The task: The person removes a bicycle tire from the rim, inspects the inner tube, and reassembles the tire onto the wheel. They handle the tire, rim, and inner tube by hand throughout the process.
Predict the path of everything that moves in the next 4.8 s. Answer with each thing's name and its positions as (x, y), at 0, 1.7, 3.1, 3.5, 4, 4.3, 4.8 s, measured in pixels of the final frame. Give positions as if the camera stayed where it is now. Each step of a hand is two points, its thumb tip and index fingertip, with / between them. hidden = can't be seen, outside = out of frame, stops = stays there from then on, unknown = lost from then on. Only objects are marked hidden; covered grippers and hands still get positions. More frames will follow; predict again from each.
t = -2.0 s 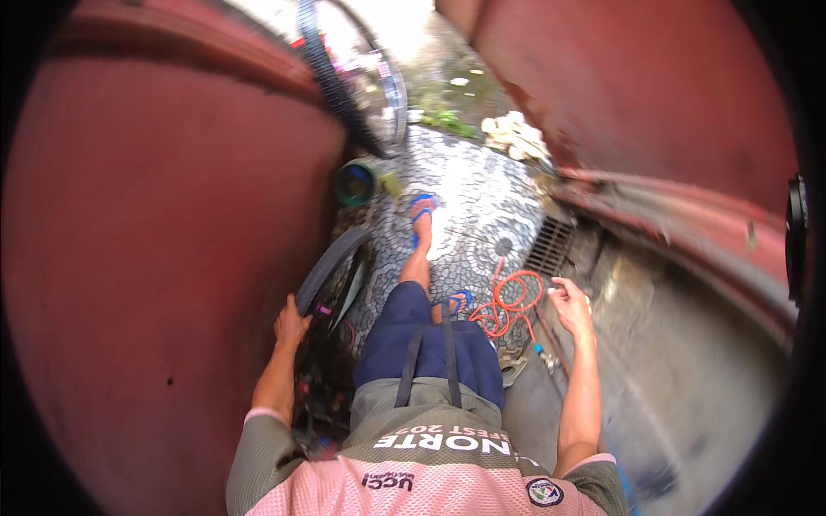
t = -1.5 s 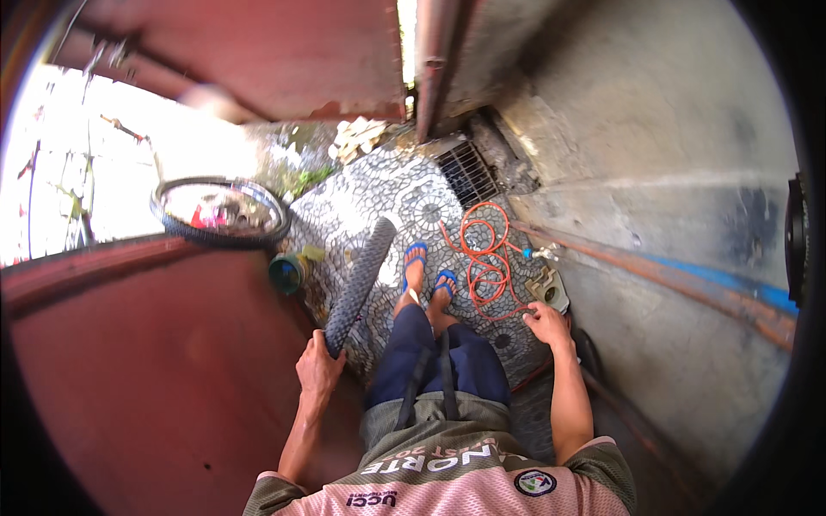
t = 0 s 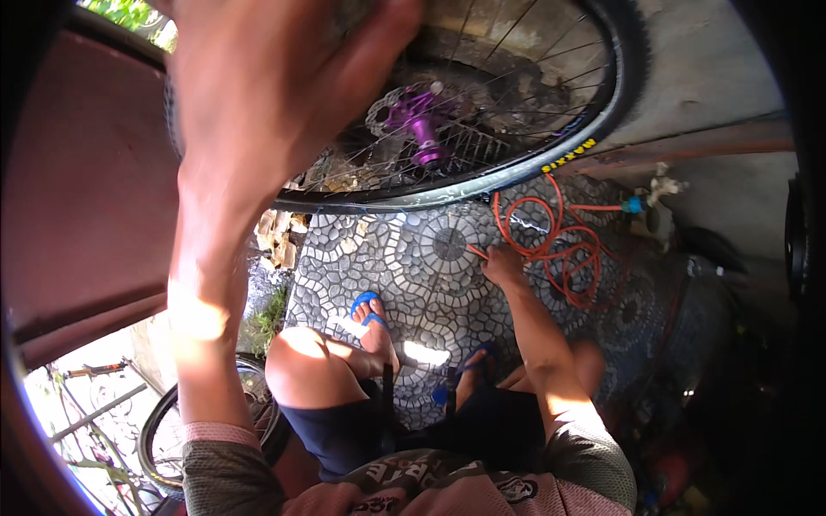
bicycle wheel with purple hub and black Maxxis tire: (413, 110) (433, 125) (471, 129) (441, 157) (417, 124) (422, 121) (432, 129)
orange water hose: (552, 243) (502, 252) (534, 232) (512, 239) (539, 238) stops
left hand: outside (233, 133)/(226, 106) (255, 160)/(203, 127) (335, 47)/outside (214, 141)/(194, 114) (232, 150)/(221, 147) (242, 151)/(227, 144)
right hand: (486, 257)/(494, 250) (311, 204)/(310, 204) (635, 125)/(627, 125) (550, 164)/(555, 160) (496, 207)/(493, 201) (565, 167)/(567, 165) (563, 170)/(564, 169)

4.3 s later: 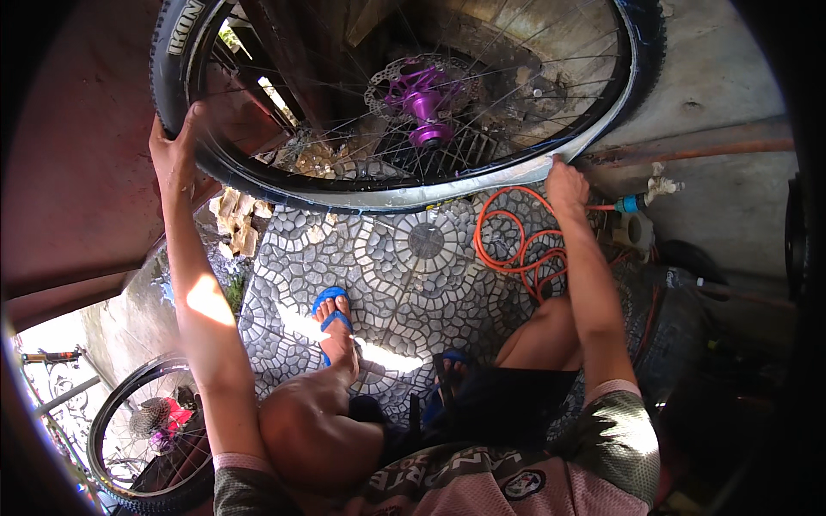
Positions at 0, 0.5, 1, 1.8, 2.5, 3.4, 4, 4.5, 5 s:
bicycle wheel with purple hub and black Maxxis tire: (416, 97) (430, 101) (437, 92) (438, 96) (441, 95) (449, 100) (447, 94) (442, 93) (438, 90)
orange water hose: (519, 236) (520, 237) (517, 235) (529, 242) (541, 241) (540, 240) (541, 256) (540, 247) (523, 238)
left hand: (200, 103)/(188, 102) (211, 98)/(195, 93) (222, 81)/(205, 74) (214, 83)/(199, 79) (223, 71)/(206, 70) (224, 73)/(207, 69) (232, 72)/(206, 70) (227, 75)/(202, 72) (216, 77)/(202, 74)
right hand: (555, 168)/(555, 167) (551, 172)/(551, 172) (525, 185)/(526, 179) (586, 159)/(588, 152) (520, 184)/(521, 185) (498, 190)/(499, 191) (460, 206)/(456, 200) (489, 192)/(485, 182) (553, 181)/(551, 181)

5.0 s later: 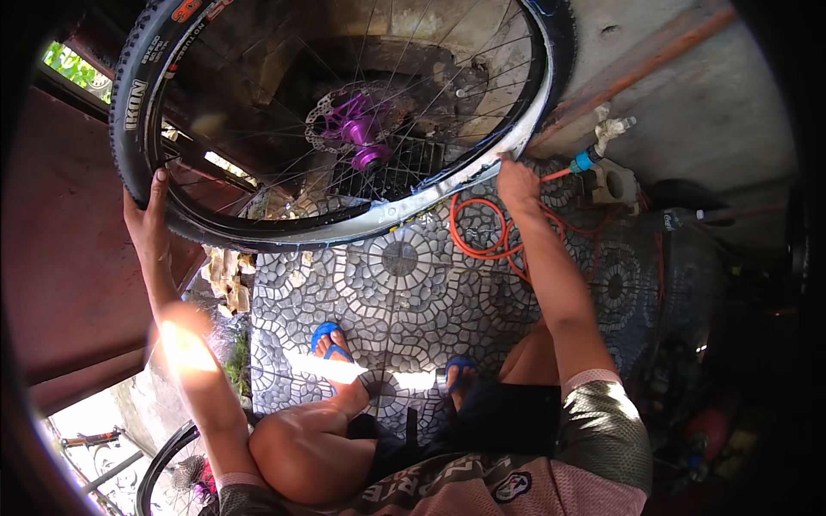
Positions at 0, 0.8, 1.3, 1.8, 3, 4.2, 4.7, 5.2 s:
bicycle wheel with purple hub and black Maxxis tire: (351, 119) (356, 121) (351, 132) (342, 142) (333, 141) (349, 135) (344, 132) (356, 135)
orange water hose: (493, 230) (495, 238) (500, 234) (463, 257) (449, 260) (466, 256) (448, 243) (448, 243)
left hand: (160, 169)/(153, 167) (160, 171)/(144, 171) (150, 160)/(127, 161) (169, 179)/(138, 181) (166, 160)/(138, 168) (171, 144)/(143, 156) (165, 142)/(141, 152) (158, 215)/(138, 178)
right hand: (506, 165)/(506, 165) (389, 228)/(386, 224) (448, 212)/(450, 209) (323, 258)/(327, 262) (372, 235)/(374, 235) (328, 257)/(327, 250) (426, 235)/(449, 211) (480, 177)/(494, 160)

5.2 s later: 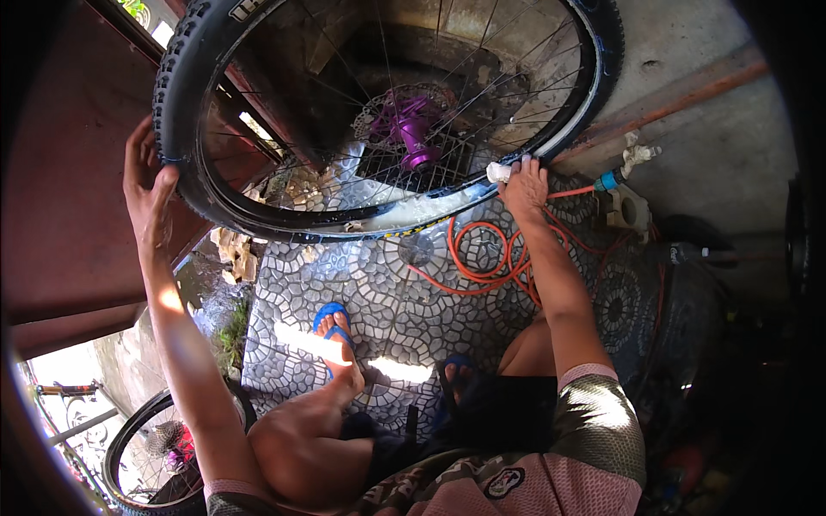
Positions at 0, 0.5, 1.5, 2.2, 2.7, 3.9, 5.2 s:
bicycle wheel with purple hub and black Maxxis tire: (403, 116) (372, 116) (397, 126) (407, 120) (416, 132) (349, 99) (333, 104)
crumpled white wad: (501, 172) (460, 201) (445, 204) (427, 202) hidden hidden hidden
left hand: (186, 161)/(167, 123) (169, 151)/(146, 131) (216, 169)/(175, 122) (218, 189)/(171, 138) (266, 267)/(243, 235) (241, 44)/outside (231, 61)/(214, 5)
right hand: (503, 180)/(518, 166) (471, 199)/(474, 191) (469, 193)/(477, 191) (434, 210)/(466, 187) (464, 194)/(466, 192) (347, 221)/(340, 218) (365, 220)/(360, 224)

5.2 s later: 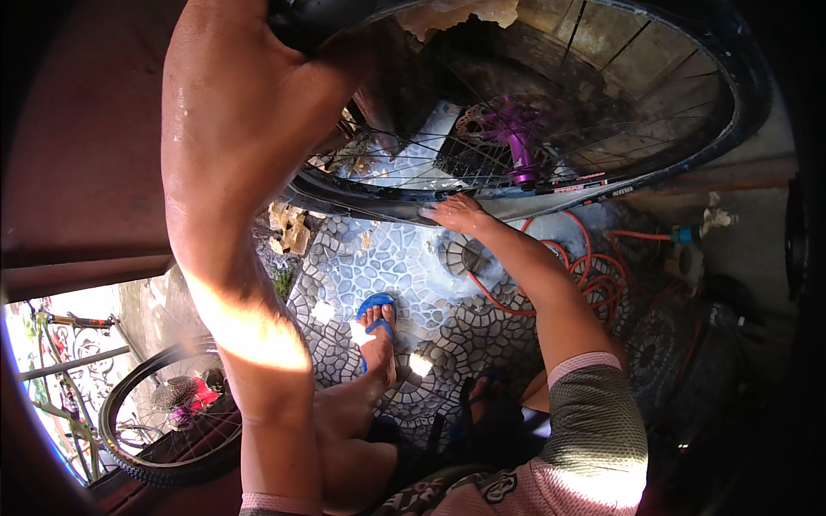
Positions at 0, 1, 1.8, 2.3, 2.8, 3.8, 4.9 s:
bicycle wheel with purple hub and black Maxxis tire: (510, 119) (547, 133) (547, 123) (526, 120) (502, 105) (524, 117) (513, 108)
orange water hose: (568, 271) (568, 271) (580, 280) (573, 267) (576, 271) (599, 300) (574, 297)
left hand: (369, 15)/outside (392, 21)/outside (360, 18)/outside (259, 150)/(245, 54) (301, 163)/(294, 150) (286, 157)/(248, 89) (306, 123)/(284, 110)
right hand: (438, 214)/(432, 217) (476, 212)/(474, 215) (465, 277)/(479, 259) (588, 203)/(588, 202) (463, 227)/(463, 221) (375, 219)/(372, 206) (439, 232)/(440, 223)

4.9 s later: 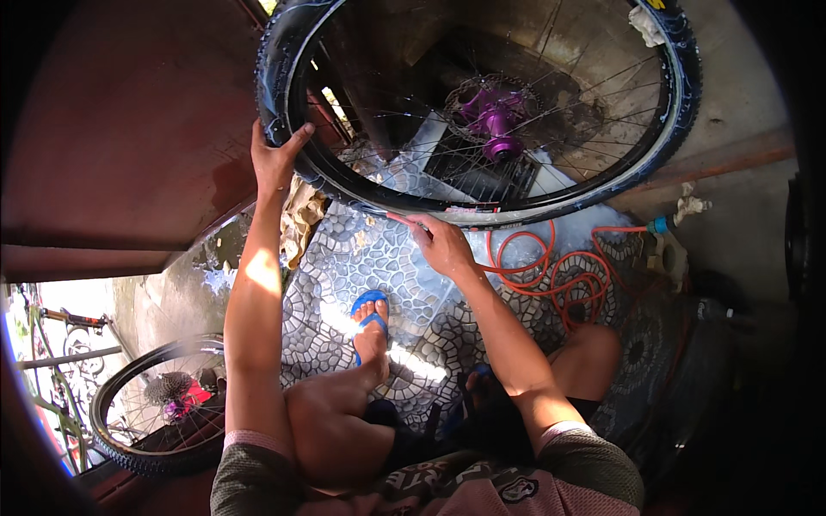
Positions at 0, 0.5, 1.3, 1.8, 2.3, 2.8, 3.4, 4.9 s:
bicycle wheel with purple hub and black Maxxis tire: (488, 110) (475, 99) (481, 94) (476, 92) (484, 85) (482, 96) (480, 102) (494, 104)
orange water hose: (549, 268) (497, 297) (506, 302) (525, 289) (470, 285) (495, 266) (532, 260) (538, 252)
left hand: (305, 124)/(285, 113) (281, 152)/(306, 142) (287, 121)/(290, 115) (293, 119)/(283, 115) (291, 22)/(285, 24) outside/(301, 2) outside (377, 214)/(366, 216)
right hand: (425, 226)/(425, 219) (373, 196)/(372, 184) (327, 145)/(327, 128) (347, 100)/(347, 84) (315, 38)/(320, 25) outside outside (454, 227)/(450, 214)

